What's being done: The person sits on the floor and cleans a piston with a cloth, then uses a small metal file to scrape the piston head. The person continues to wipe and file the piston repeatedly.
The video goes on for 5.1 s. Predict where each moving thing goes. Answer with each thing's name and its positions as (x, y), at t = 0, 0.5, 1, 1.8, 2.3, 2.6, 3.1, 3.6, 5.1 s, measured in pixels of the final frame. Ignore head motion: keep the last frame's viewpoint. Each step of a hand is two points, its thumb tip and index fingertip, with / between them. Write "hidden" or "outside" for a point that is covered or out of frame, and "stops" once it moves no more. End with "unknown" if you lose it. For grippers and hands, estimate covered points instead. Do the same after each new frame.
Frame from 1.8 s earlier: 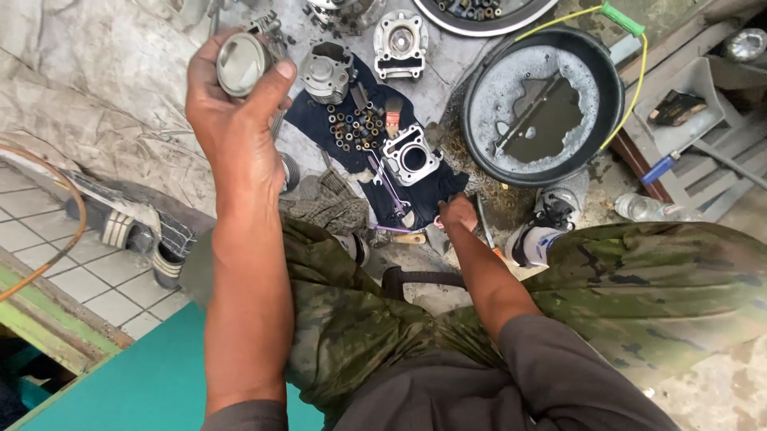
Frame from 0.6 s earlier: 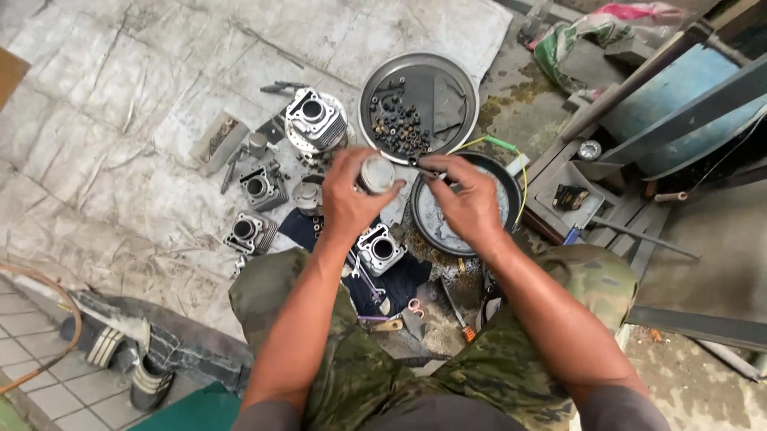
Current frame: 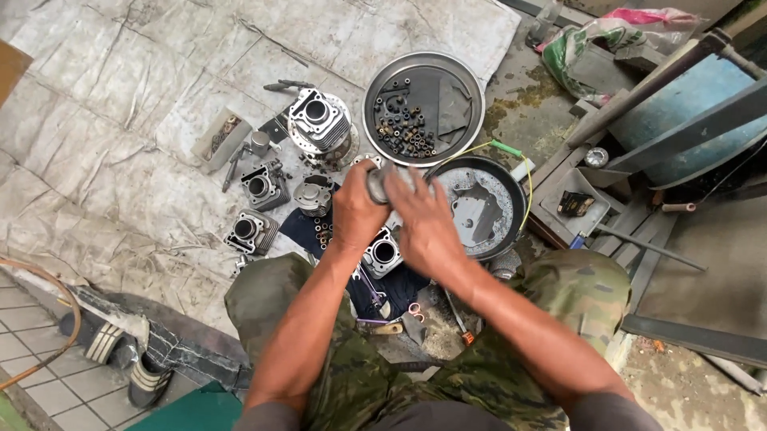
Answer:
small folded grey sandpaper: (388, 172) (379, 159) (370, 187) (393, 185) (382, 157) (379, 157) (383, 164) hidden hidden
left hand: (394, 179)/(382, 173) (388, 172)/(371, 165) (378, 173)/(365, 163) (396, 183)/(372, 164) (386, 173)/(380, 166) stops
right hand: (418, 229)/(385, 177) (412, 216)/(379, 165) (407, 237)/(370, 188) (403, 197)/(393, 180) (412, 216)/(384, 165) (410, 218)/(381, 162) (415, 227)/(383, 166) (414, 229)/(380, 171) (411, 231)/(379, 182)

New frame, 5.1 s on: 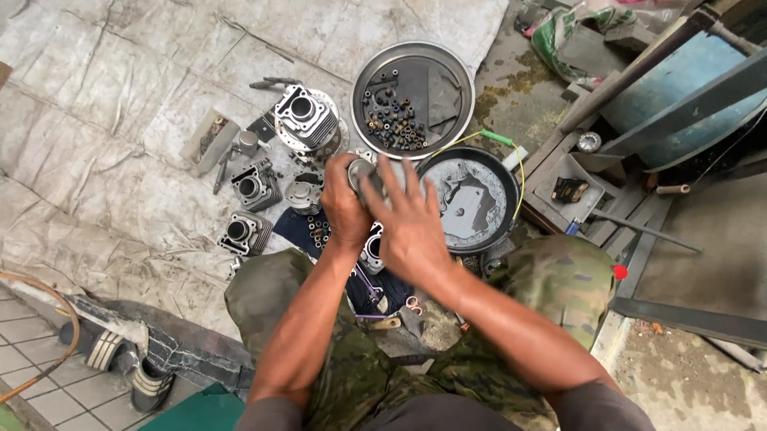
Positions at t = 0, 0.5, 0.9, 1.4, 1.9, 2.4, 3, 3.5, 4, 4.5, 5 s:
small folded grey sandpaper: hidden hidden hidden hidden hidden (416, 143) hidden hidden hidden (365, 156) (365, 163)
left hand: (366, 168)/(359, 158) (371, 168)/(363, 160) (376, 165)/(370, 163) (372, 168)/(367, 162) (375, 169)/(363, 162) (389, 176)/(368, 164) (365, 165)/(357, 160) stops
right hand: (398, 227)/(362, 179) (400, 239)/(369, 187) (406, 214)/(378, 162) (403, 213)/(376, 160) (391, 223)/(368, 164) (429, 157)/(419, 144) (400, 228)/(367, 178) (399, 236)/(367, 179) (399, 226)/(368, 162) (400, 216)/(366, 163) (397, 217)/(368, 168)

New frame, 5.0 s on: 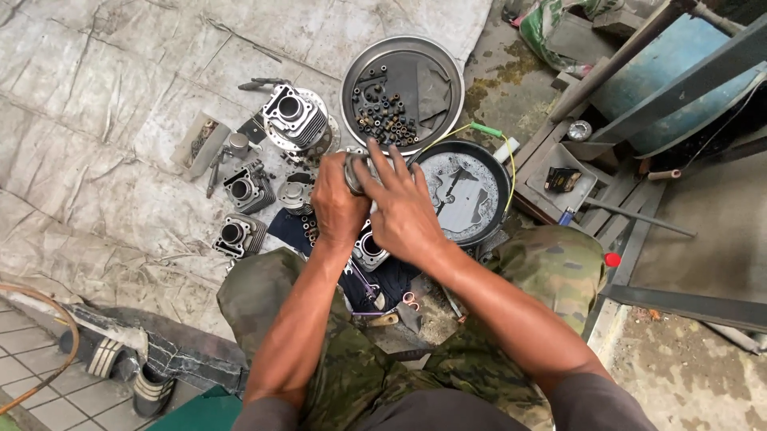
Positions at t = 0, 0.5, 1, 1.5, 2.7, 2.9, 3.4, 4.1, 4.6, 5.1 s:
silver metal piston: (356, 174) (348, 170) (337, 169) (354, 174) (354, 171) (338, 167) (351, 168) (339, 165) (355, 170) (342, 167)
small folded grey sandpaper: (354, 159) (371, 151) (393, 155) (358, 159) (356, 161) (352, 179) (358, 165) (349, 171) (358, 157) (346, 161)
left hand: (358, 164)/(354, 161) (375, 181)/(343, 146) (358, 178)/(337, 148) (374, 176)/(357, 157) (374, 169)/(353, 157) (361, 160)/(340, 150) (371, 161)/(353, 152) (357, 159)/(338, 149) (369, 164)/(357, 156) (360, 157)/(348, 150)
right hand: (387, 212)/(356, 163) (387, 171)/(375, 159) (389, 166)/(384, 150) (394, 201)/(362, 151) (386, 206)/(359, 147) (386, 224)/(355, 164) (390, 216)/(359, 162) (387, 224)/(354, 172) (388, 207)/(361, 154) (381, 217)/(350, 159)

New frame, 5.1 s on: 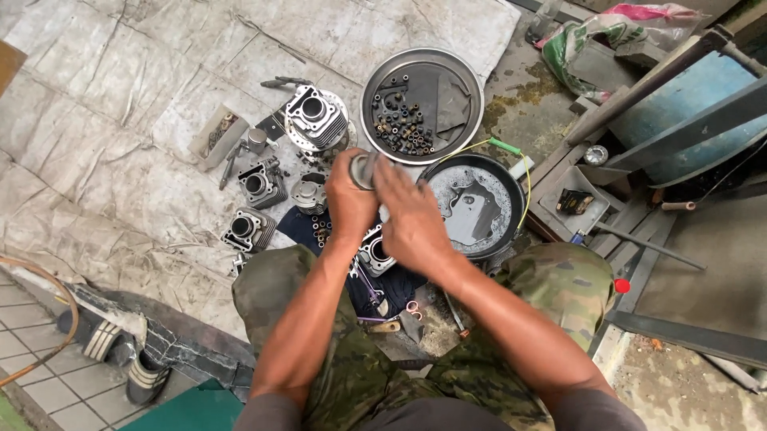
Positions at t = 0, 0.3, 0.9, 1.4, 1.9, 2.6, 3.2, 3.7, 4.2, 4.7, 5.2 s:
silver metal piston: (363, 171) (367, 173) (367, 173) (371, 175) (373, 172) (375, 175) (374, 172) (374, 172) (379, 170) (381, 167) (379, 173)
small folded grey sandpaper: (370, 166) (378, 163) (377, 158) (390, 159) (389, 167) (382, 176) (382, 174) (378, 179) (379, 173) (373, 182) (382, 171)
left hand: (381, 164)/(371, 156) (387, 172)/(372, 159) (392, 175)/(374, 159) (393, 184)/(368, 156) (392, 178)/(375, 154) (387, 168)/(375, 160) (390, 167)/(374, 151) (388, 167)/(372, 155) (391, 166)/(380, 154) (399, 178)/(380, 153) (398, 172)/(382, 156)
right hand: (399, 224)/(374, 164) (398, 218)/(380, 158) (404, 217)/(382, 156) (402, 202)/(396, 162) (401, 189)/(386, 172) (406, 229)/(385, 179) (402, 190)/(387, 171) (399, 225)/(383, 180) (398, 214)/(382, 170) (391, 213)/(373, 188) (402, 207)/(384, 173)

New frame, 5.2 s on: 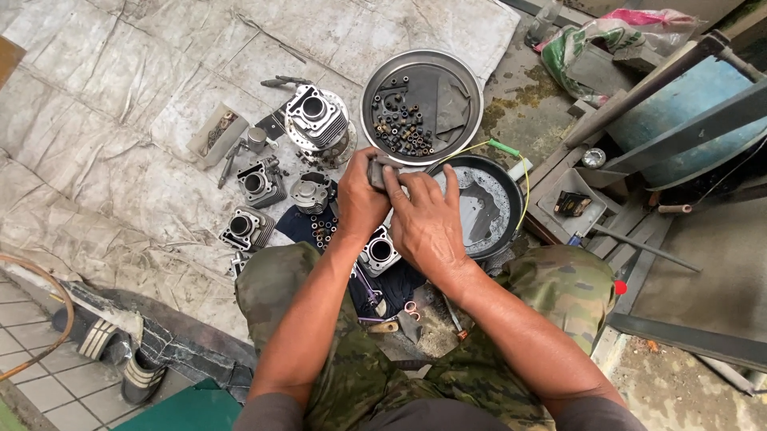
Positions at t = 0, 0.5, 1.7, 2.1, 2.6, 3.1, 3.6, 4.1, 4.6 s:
small folded grey sandpaper: (382, 170) (384, 158) (375, 159) (383, 158) (377, 155) (377, 175) (378, 167) (382, 171) (374, 156)
left hand: (398, 172)/(383, 155) (394, 169)/(384, 155) (391, 168)/(384, 165) (389, 170)/(387, 162) (393, 171)/(384, 164) (391, 175)/(381, 159) (383, 161)/(372, 153) (390, 168)/(382, 159) (399, 171)/(389, 166)
right hand: (402, 206)/(385, 171) (402, 215)/(390, 157) (409, 218)/(382, 163) (410, 227)/(386, 163) (412, 217)/(380, 160) (382, 201)/(379, 187) (396, 199)/(381, 172) (402, 223)/(383, 168) (407, 215)/(377, 160)

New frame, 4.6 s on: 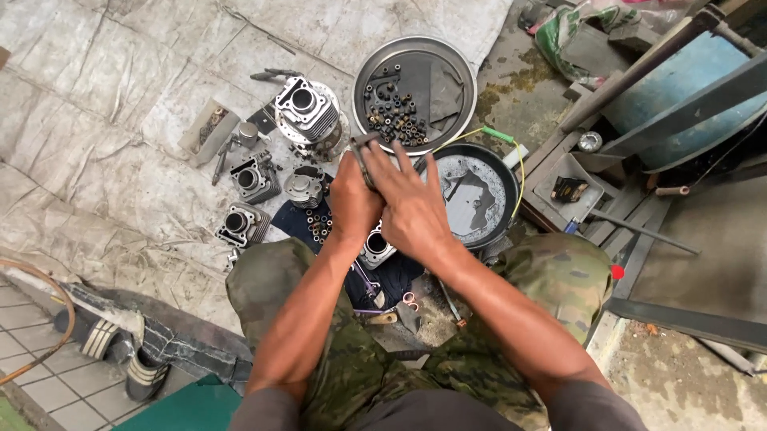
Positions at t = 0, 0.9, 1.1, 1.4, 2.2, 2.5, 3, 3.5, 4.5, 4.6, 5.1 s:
small folded grey sandpaper: (362, 147) (372, 177) (372, 177) (373, 176) (375, 175) (370, 166) (357, 154) (362, 157) (352, 168) (355, 160) (366, 161)
left hand: (389, 162)/(379, 157) (383, 165)/(380, 158) (379, 184)/(363, 155) (378, 188)/(367, 161) (383, 175)/(374, 162) (375, 166)/(367, 158) (379, 164)/(373, 164) (379, 163)/(373, 170) (371, 165)/(367, 162) (373, 162)/(370, 162) (371, 161)/(361, 150)
right hand: (398, 206)/(365, 152) (379, 191)/(370, 183) (417, 357)/(383, 335) (606, 410)/(517, 381) (391, 203)/(375, 180) (402, 225)/(368, 175) (398, 207)/(362, 159) (404, 216)/(366, 161) (397, 226)/(355, 179) (395, 213)/(359, 162) (399, 230)/(370, 171)

